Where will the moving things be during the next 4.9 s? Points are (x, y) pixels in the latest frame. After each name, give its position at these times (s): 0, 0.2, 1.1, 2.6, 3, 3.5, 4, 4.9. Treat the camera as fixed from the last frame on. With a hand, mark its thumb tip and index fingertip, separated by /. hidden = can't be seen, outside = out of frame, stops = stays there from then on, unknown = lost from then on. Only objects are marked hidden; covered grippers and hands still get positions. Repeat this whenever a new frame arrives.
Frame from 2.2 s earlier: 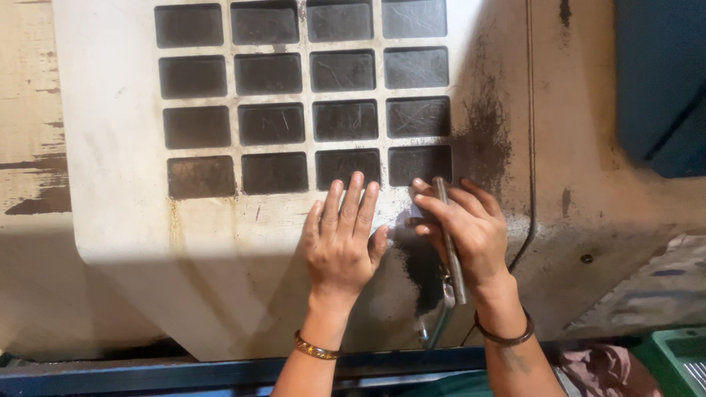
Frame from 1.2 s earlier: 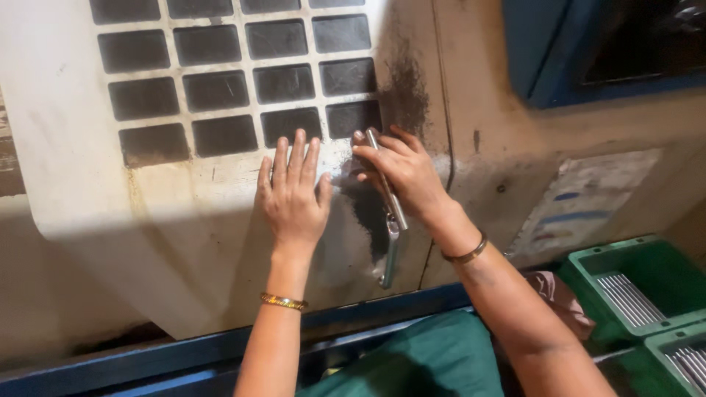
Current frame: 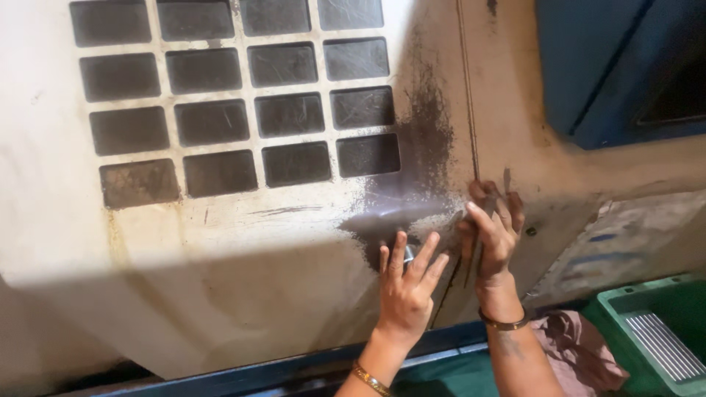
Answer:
left hand: (422, 275)/(444, 255) (423, 277)/(445, 259) (427, 274)/(443, 260) (427, 275)/(443, 265) (425, 277)/(442, 266) (424, 277)/(442, 267) (424, 278)/(444, 271) (422, 274)/(443, 257)

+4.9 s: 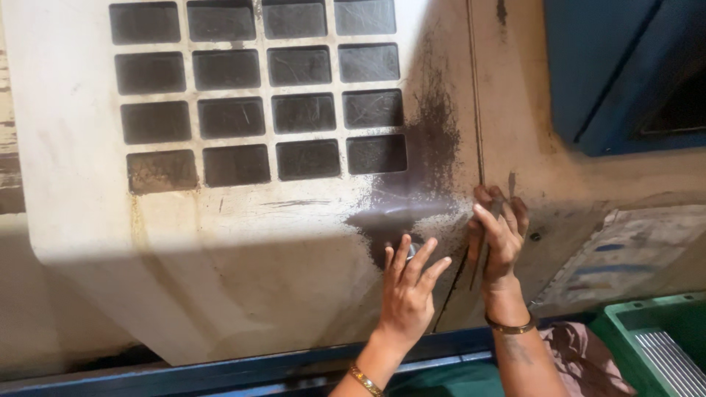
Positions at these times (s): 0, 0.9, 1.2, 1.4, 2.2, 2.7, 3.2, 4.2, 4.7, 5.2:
sliding machine door with grid window: (275, 182) (271, 182) (265, 185) (257, 185) (229, 185) (218, 186) (220, 185) (224, 185) stops
dull steel rod: (483, 245) (488, 243) (511, 243) (537, 240) (582, 195) (438, 168) (431, 165) (417, 158) (411, 157) (411, 157)
shiny machined steel rod: hidden hidden hidden hidden hidden (396, 160) (420, 167) (406, 170) (398, 172) (399, 173)
left hand: (426, 276)/(447, 260) (417, 268)/(444, 236) (407, 268)/(439, 238) (400, 269)/(433, 239) (375, 266)/(400, 242) (366, 269)/(388, 247) (368, 267)/(391, 246) stops
right hand: (472, 215)/(477, 207) (472, 218)/(481, 208) (496, 215)/(502, 206) (515, 216)/(521, 204) (513, 188)/(488, 177) (420, 159)/(410, 155) (455, 148)/(434, 149) (406, 162)/(415, 152) (387, 167)/(412, 144) (391, 174)/(412, 147)

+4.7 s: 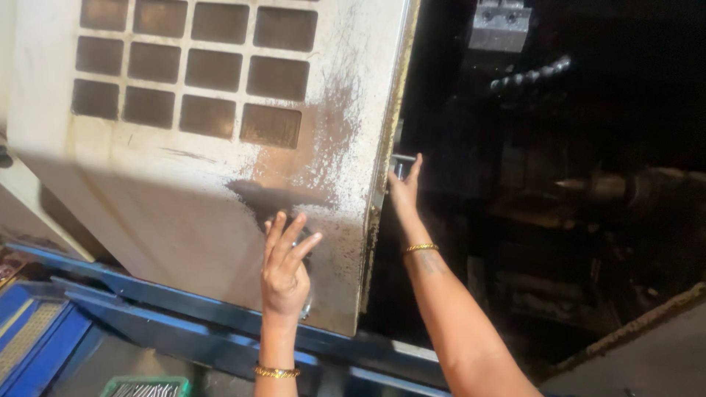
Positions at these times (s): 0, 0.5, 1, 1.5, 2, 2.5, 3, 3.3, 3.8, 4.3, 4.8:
sliding machine door with grid window: (179, 130) (179, 130) (179, 132) (180, 128) (189, 123) (241, 140) (268, 140) (292, 148) (368, 162) (419, 166) (420, 196)
shiny machined steel rod: (397, 172) (399, 174) (399, 174) (396, 171) (414, 204) outside outside outside outside outside outside
left hand: (296, 249)/(318, 234) (296, 249)/(319, 234) (296, 251)/(318, 235) (295, 247)/(317, 231) (296, 239)/(312, 220) (289, 246)/(301, 217) (313, 256)/(327, 226) (379, 275)/(403, 246) (509, 317)/(544, 319) (557, 334)/(602, 331) outside
right hand: (386, 164)/(423, 147) (389, 172)/(422, 151) (387, 170)/(424, 147) (379, 165)/(424, 140) (393, 202)/(405, 191) outside outside outside outside outside outside

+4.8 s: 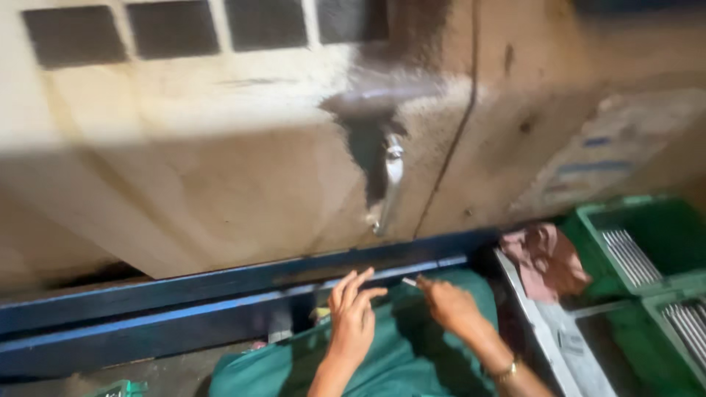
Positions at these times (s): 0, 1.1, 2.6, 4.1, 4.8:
shiny machined steel rod: (415, 283) hidden (422, 305) hidden hidden
left hand: (369, 306)/(383, 289) (413, 305)/(401, 301) (420, 302)/(417, 296) (615, 321)/(623, 273) (617, 317)/(626, 272)
right hand: (434, 297)/(416, 270) (397, 311)/(387, 299) (433, 315)/(419, 311) (647, 249)/(641, 249) (647, 256)/(645, 258)

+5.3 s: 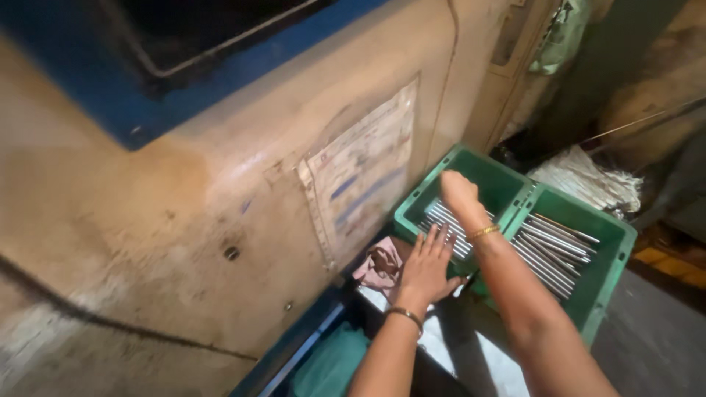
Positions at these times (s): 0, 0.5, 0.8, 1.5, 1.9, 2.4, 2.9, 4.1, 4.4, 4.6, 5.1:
pink cloth rag: (381, 266) (384, 263) (398, 266) outside outside outside outside outside outside outside outside
left hand: (463, 280)/(448, 235) (404, 371)/(403, 336) (378, 380)/(379, 350) outside/(282, 388) outside outside outside/(251, 365) outside outside outside/(235, 382) outside/(205, 382)
right hand: (444, 191)/(441, 183) (401, 276)/(390, 257) (413, 229)/(414, 215) outside outside outside outside outside/(259, 386) outside/(261, 367) outside/(261, 379) outside

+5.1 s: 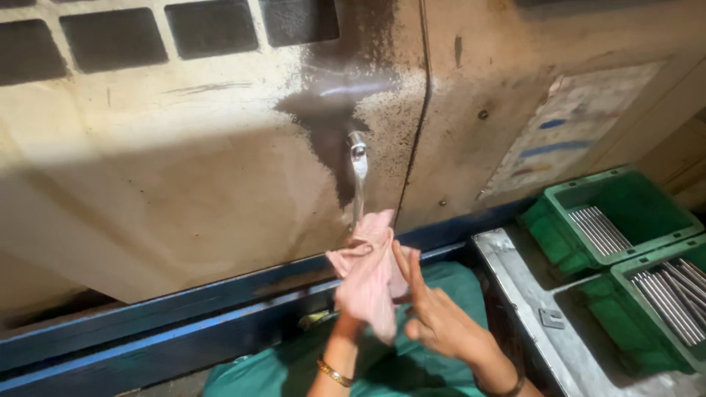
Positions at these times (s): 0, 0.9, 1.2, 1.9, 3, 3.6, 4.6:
pink cloth rag: (370, 273) (418, 290) (445, 300) (594, 331) (469, 289) (351, 280) (447, 338)
dull steel rod: hidden hidden hidden hidden hidden (407, 318) (472, 288)
left hand: (372, 250)/(373, 224) (423, 282)/(423, 260) (465, 290)/(464, 274) (610, 330)/(603, 301) (442, 271)/(454, 268) (324, 269)/(328, 255) (460, 310)/(459, 305)
right hand: (398, 330)/(415, 247) (439, 295)/(455, 240) (475, 312)/(453, 274) (681, 321)/(687, 321) (576, 302)/(571, 290) (435, 333)/(422, 323) (469, 296)/(458, 285)

